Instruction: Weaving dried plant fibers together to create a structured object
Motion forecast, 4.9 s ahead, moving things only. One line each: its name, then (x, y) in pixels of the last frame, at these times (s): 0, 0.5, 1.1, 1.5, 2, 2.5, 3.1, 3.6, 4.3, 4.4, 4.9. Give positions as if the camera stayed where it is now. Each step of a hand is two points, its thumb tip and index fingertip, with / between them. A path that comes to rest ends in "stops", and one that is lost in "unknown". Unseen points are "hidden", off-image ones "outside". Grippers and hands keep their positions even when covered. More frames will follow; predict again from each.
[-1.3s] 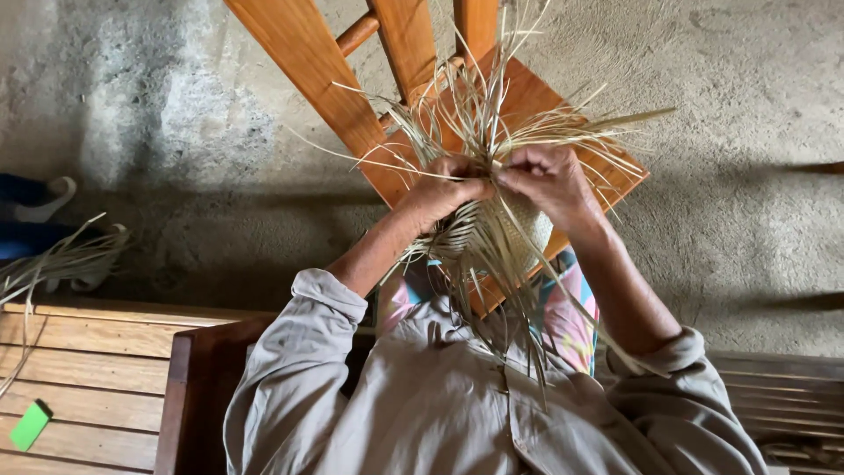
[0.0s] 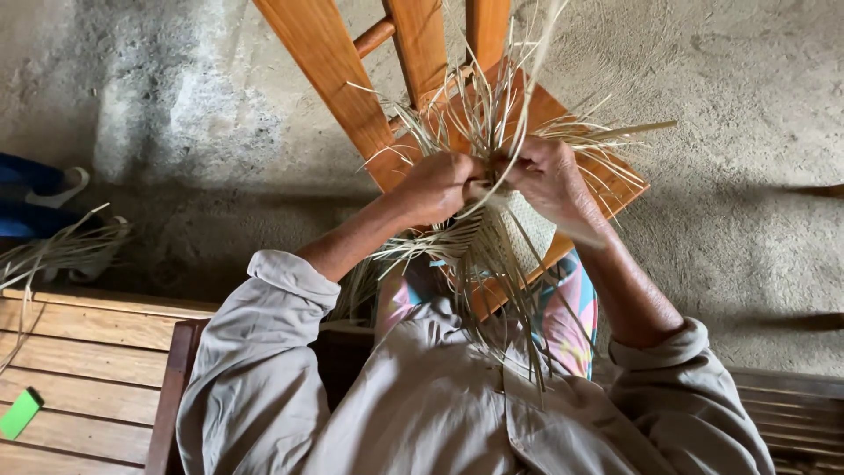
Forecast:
left hand: (480, 193)/(485, 190) (415, 210)/(432, 213) (477, 194)/(477, 191) (480, 190)/(482, 189) (502, 190)/(486, 182) (500, 196)/(491, 186) (488, 171)/(476, 184) (481, 188)/(475, 187) (477, 185)/(492, 157) (475, 191)/(497, 177) (504, 168)/(524, 164)
right hand: (487, 160)/(492, 160) (483, 207)/(494, 175) (477, 174)/(485, 158) (485, 171)/(488, 162) (489, 164)/(488, 161) (462, 167)/(461, 153) (502, 179)/(492, 176) (481, 145)/(490, 151) (509, 160)/(519, 165) (511, 202)/(510, 190) (522, 228)/(507, 212)

